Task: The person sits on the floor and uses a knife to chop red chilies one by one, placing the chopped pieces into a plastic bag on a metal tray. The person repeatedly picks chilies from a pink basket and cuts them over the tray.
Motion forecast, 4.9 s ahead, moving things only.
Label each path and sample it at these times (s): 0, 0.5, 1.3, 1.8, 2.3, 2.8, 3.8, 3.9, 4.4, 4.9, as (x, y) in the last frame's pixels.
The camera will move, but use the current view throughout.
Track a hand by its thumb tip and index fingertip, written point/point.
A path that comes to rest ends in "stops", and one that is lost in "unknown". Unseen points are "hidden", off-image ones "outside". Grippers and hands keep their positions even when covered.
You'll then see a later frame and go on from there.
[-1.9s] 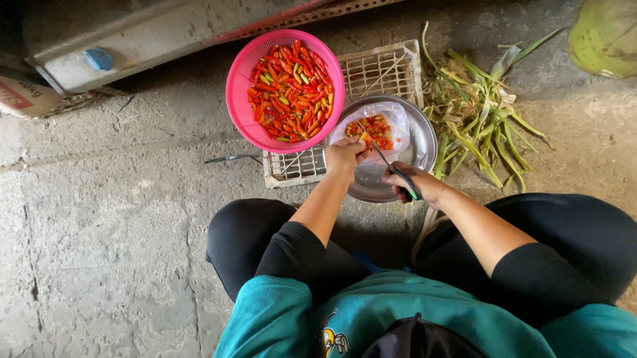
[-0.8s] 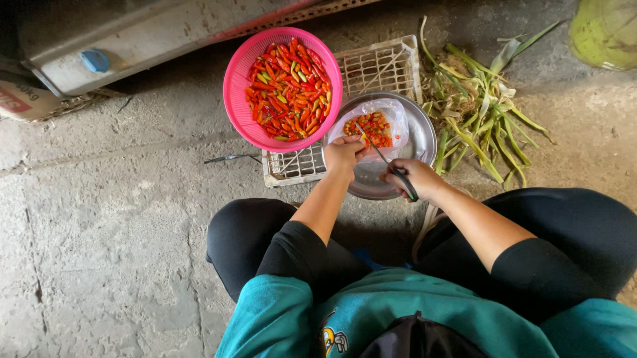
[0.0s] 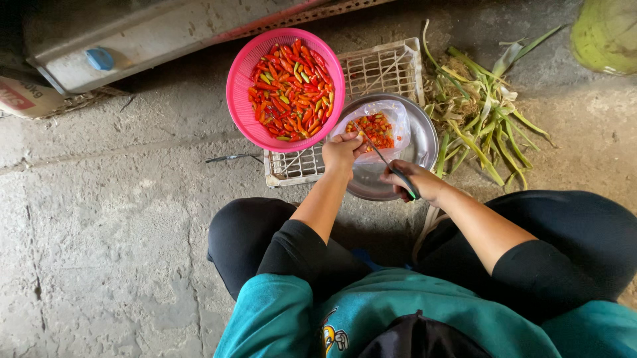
handful of red chilies: hidden hidden hidden hidden hidden (281, 67) (267, 98) (266, 98) (271, 108) (300, 114)
left hand: (360, 138)/(357, 136) (362, 138)/(359, 138) (364, 139)/(360, 138) (362, 139)/(359, 136) (355, 122)/(353, 120) (311, 77)/(295, 49) (273, 102)/(275, 94) (272, 104)/(272, 92) (273, 95)/(271, 92) (295, 101)/(294, 98)
right hand: (380, 176)/(386, 180) (380, 176)/(386, 182) (381, 177)/(387, 182) (380, 177)/(386, 179) (386, 168)/(390, 169) (386, 169)/(392, 171) (380, 172)/(387, 170) (381, 172)/(388, 169) (381, 175)/(387, 171) (370, 182)/(374, 174)

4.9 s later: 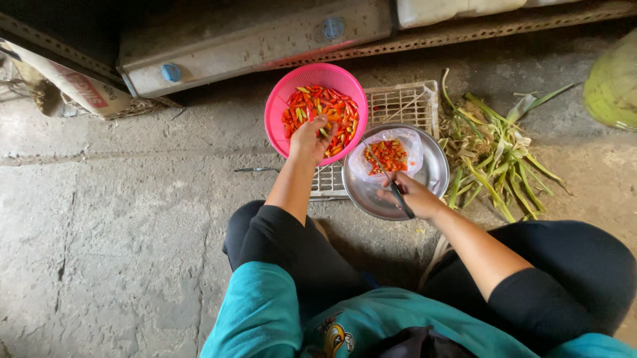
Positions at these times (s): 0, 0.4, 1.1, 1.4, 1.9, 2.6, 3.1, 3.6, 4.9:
black and green handled scissors: (391, 183) (377, 170) (375, 162) (396, 173) (407, 181) (399, 181) (403, 181) stops
handful of red chilies: (325, 130) (331, 131) (342, 127) (369, 134) (374, 149) (372, 157) (370, 163) (369, 160) (383, 165)
left hand: (323, 119)/(323, 117) (335, 126)/(335, 124) (344, 123)/(349, 128) (367, 131)/(373, 131) (375, 151)/(374, 144) (382, 161)/(379, 166) (376, 161)/(376, 165) (372, 164)/(373, 166) (388, 169)/(385, 174)
right hand: (378, 192)/(383, 188) (363, 174)/(370, 176) (362, 173)/(376, 171) (383, 183)/(393, 184) (399, 191)/(399, 193) (387, 190)/(396, 189) (391, 186)/(397, 191) (389, 188)/(402, 187) (397, 189)/(401, 194)

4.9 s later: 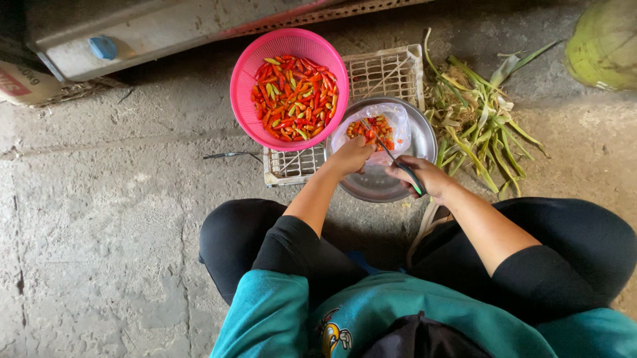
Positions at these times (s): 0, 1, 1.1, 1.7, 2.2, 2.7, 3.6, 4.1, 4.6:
left hand: (374, 145)/(371, 150) (371, 141)/(372, 150) (369, 141)/(368, 149) (370, 143)/(367, 152) (363, 143)/(361, 139) (358, 140)/(353, 135) (362, 144)/(355, 141) (360, 142)/(351, 139) (366, 144)/(359, 142)

